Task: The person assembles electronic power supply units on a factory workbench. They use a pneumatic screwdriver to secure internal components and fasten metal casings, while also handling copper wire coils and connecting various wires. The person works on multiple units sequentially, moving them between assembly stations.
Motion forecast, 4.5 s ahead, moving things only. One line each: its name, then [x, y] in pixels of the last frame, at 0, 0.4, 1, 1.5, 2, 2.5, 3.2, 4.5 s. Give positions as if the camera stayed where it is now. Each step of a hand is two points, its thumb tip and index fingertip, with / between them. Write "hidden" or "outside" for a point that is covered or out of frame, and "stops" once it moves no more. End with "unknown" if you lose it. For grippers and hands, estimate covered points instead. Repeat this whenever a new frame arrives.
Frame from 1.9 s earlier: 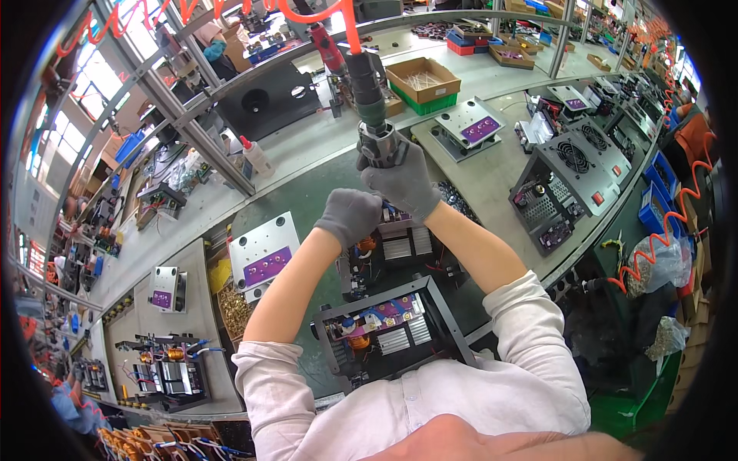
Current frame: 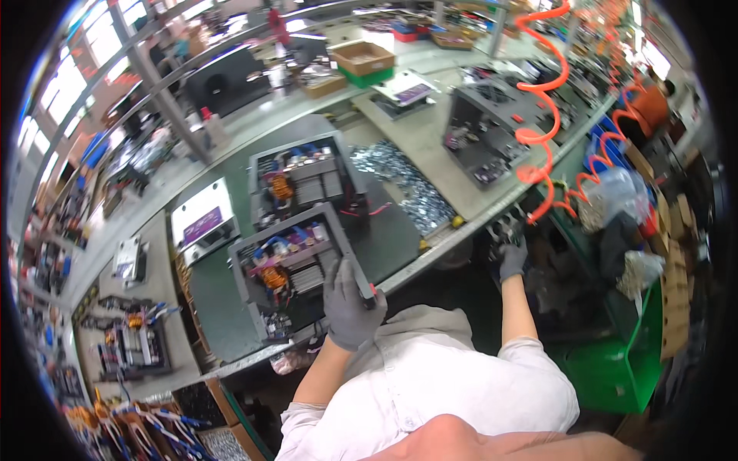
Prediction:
assembled power supply unit: [297, 271] [242, 275] [229, 257] [257, 248] [195, 289] [135, 325] stops
assembled power supply unit: [306, 179] [306, 179] [317, 189] [332, 189] [241, 242] [157, 315] stops
dark green work pallet: [306, 242] [306, 242] [306, 242] [306, 242] [218, 303] [161, 317] stops
beige work pallet: [455, 156] [455, 156] [455, 156] [455, 156] [455, 156] [455, 156] hidden [429, 155]
left hand: [373, 289]/[348, 261] [260, 344]/[241, 318] [210, 303]/[202, 296] [322, 254]/[305, 254] [242, 317]/[227, 318] [266, 308]/[264, 305] [267, 303]/[267, 304] [262, 315]/[266, 318]
right hand: [504, 248]/[514, 230] [428, 234]/[428, 225] [389, 173]/[380, 169] [398, 173]/[366, 186] [284, 248]/[278, 231] [324, 242]/[314, 222] [360, 194]/[355, 191] [374, 206]/[377, 201]

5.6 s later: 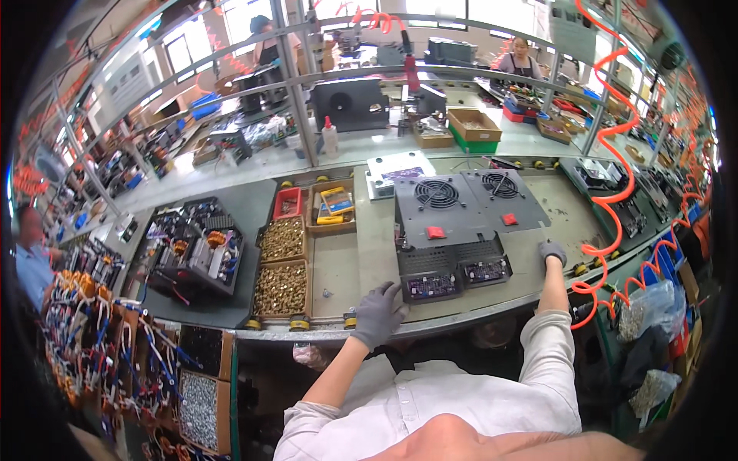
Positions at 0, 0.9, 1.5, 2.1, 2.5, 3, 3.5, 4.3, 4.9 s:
beige work pallet: [450, 248] [363, 259] stops
black metal casing with fan: [431, 230] [307, 240] [347, 232] [350, 227] stops
black metal casing with fan: [494, 219] [381, 231] [419, 227] stops
copper coil with wires: hidden hidden hidden hidden hidden outside outside [239, 336] [304, 321]
copper coil with wires: hidden hidden hidden hidden [186, 454] [187, 454] [174, 459] [262, 300] [276, 290]
left hand: [405, 307]/[396, 282] [326, 315]/[322, 283] [346, 296]/[346, 266] [190, 437]/[185, 433] [223, 456]/outside outside/[195, 453] outside [207, 319]/[218, 306] [311, 319]/[289, 293]
right hand: [541, 241]/[548, 246] [414, 254]/[419, 249] [437, 246]/[440, 239] [444, 240]/[441, 222] [447, 236]/[443, 222] [444, 237]/[442, 224] [440, 240]/[437, 229] [438, 246]/[438, 234] [400, 278]/[398, 264]

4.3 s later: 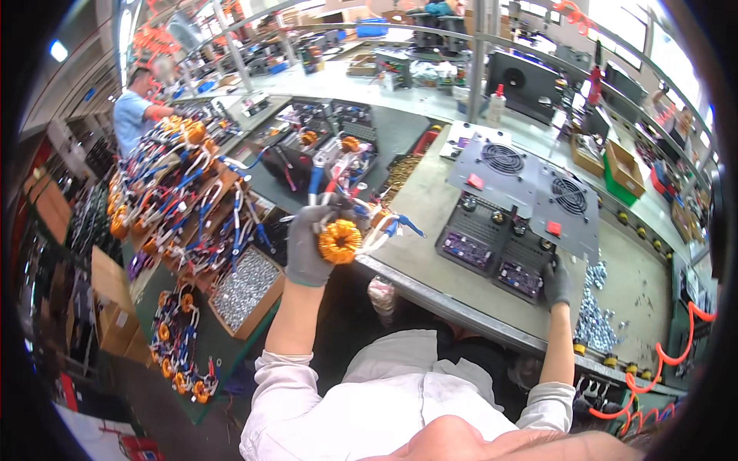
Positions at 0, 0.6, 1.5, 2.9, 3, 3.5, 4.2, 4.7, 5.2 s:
copper coil with wires: [339, 241] [410, 260] [443, 291] [482, 254] [488, 254] [484, 254] [486, 251] [471, 253] [471, 246]
copper coil with wires: [381, 219] [399, 215] [391, 225] stops
left hand: [317, 210]/[335, 203] [416, 262]/[412, 226] [445, 299]/[461, 266] [477, 262]/[488, 238] [478, 263]/[489, 240] [474, 264]/[482, 243] [474, 262]/[485, 238] [432, 249]/[423, 217] [400, 250]/[383, 213]
right hand: [548, 263]/[554, 252] [510, 271]/[515, 257] [467, 262]/[462, 256] [496, 215]/[498, 206] [502, 220]/[503, 209] [502, 217]/[505, 208] [494, 207]/[498, 198] [492, 203]/[497, 193] [485, 254]/[487, 252]

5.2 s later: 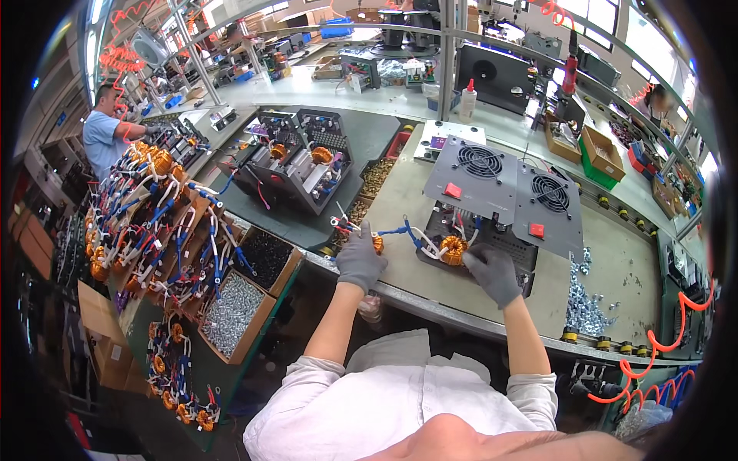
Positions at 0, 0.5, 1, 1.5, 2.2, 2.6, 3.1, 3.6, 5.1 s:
copper coil with wires: [371, 243] [325, 259] [452, 285] [474, 278] [522, 275] [521, 276] [518, 278] stops
left hand: [381, 258]/[360, 222] [313, 265]/[328, 233] [422, 288]/[433, 256] [456, 284]/[457, 259] [524, 277]/[519, 267] [527, 277]/[519, 270] [526, 255]/[529, 240] [526, 249]/[529, 235] [519, 244]/[522, 229]
right hand: [468, 256]/[469, 254] [475, 276]/[466, 272] [500, 278]/[490, 267] [525, 273]/[520, 264] [529, 239]/[532, 234] [531, 240]/[535, 235] [525, 240]/[525, 233] [523, 232]/[529, 220] [513, 228]/[518, 216]

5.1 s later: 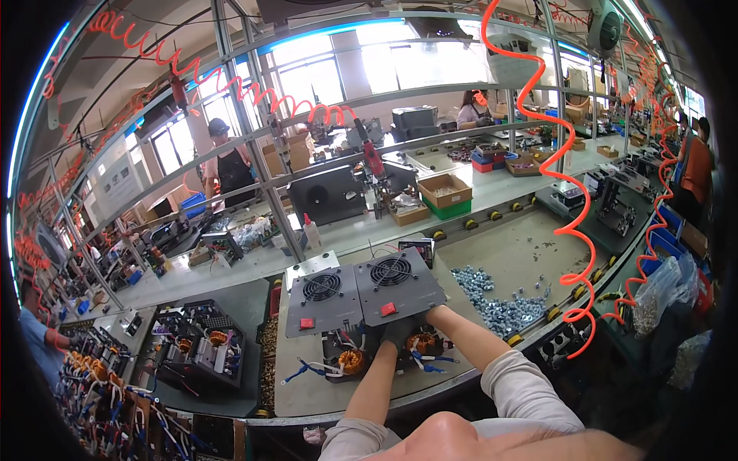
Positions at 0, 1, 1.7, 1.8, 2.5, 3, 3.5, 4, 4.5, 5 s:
pneumatic screwdriver: [553, 350] [553, 350] [553, 350] [553, 350] [553, 350] [553, 350] [553, 350] [571, 349] [590, 315] [441, 262]
black metal casing with fan: [326, 316] [326, 316] [326, 316] [326, 316] [326, 316] [338, 302] [339, 308] stops
black metal casing with fan: [399, 302] [399, 302] [399, 302] [399, 302] [406, 295] [382, 295] [394, 290] [405, 296] [402, 307] [404, 306]
left hand: [421, 314]/[416, 302] [417, 317]/[413, 307] [429, 314]/[424, 306] [430, 314]/[424, 305] [412, 329]/[405, 321] [408, 331]/[404, 332] [416, 329]/[420, 321] [420, 344]/[424, 341] [429, 338]/[426, 343] [432, 339]/[429, 343]
right hand: [403, 308]/[401, 297] [407, 308]/[404, 303] [404, 296]/[401, 290] [404, 296]/[402, 290] [378, 357]/[369, 341] [334, 240]/[345, 236] [635, 302]/[636, 295] [575, 348]/[583, 341] [552, 323]/[562, 299] [414, 285]/[420, 277]

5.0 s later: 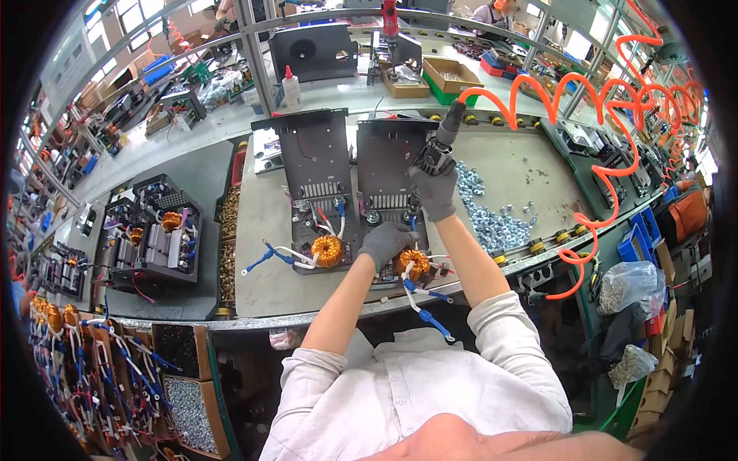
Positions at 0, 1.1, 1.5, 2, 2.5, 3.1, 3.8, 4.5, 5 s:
pneumatic screwdriver: [438, 150] [372, 147] [365, 142] [342, 143] [358, 151] [323, 147] [299, 160] [579, 294] [538, 291]
black metal casing with fan: [319, 188] [319, 188] [319, 188] [319, 188] [319, 188] [319, 188] [319, 188] [330, 195] [341, 193]
copper coil with wires: [327, 250] [327, 250] [327, 250] [331, 250] [341, 272] stops
left hand: [416, 236]/[410, 238] [375, 220]/[371, 223] [377, 215]/[371, 216] [330, 266]/[324, 232] [339, 277]/[334, 253] [316, 222]/[307, 223] [319, 224]/[313, 231] [322, 229]/[313, 232] [384, 281]/[393, 254]
right hand: [410, 169]/[418, 161] [358, 173]/[363, 159] [354, 170]/[358, 155] [321, 161]/[328, 152] [332, 175]/[337, 168] [295, 177]/[297, 172] [280, 189]/[284, 182] [541, 292]/[561, 272] [552, 279]/[559, 275]

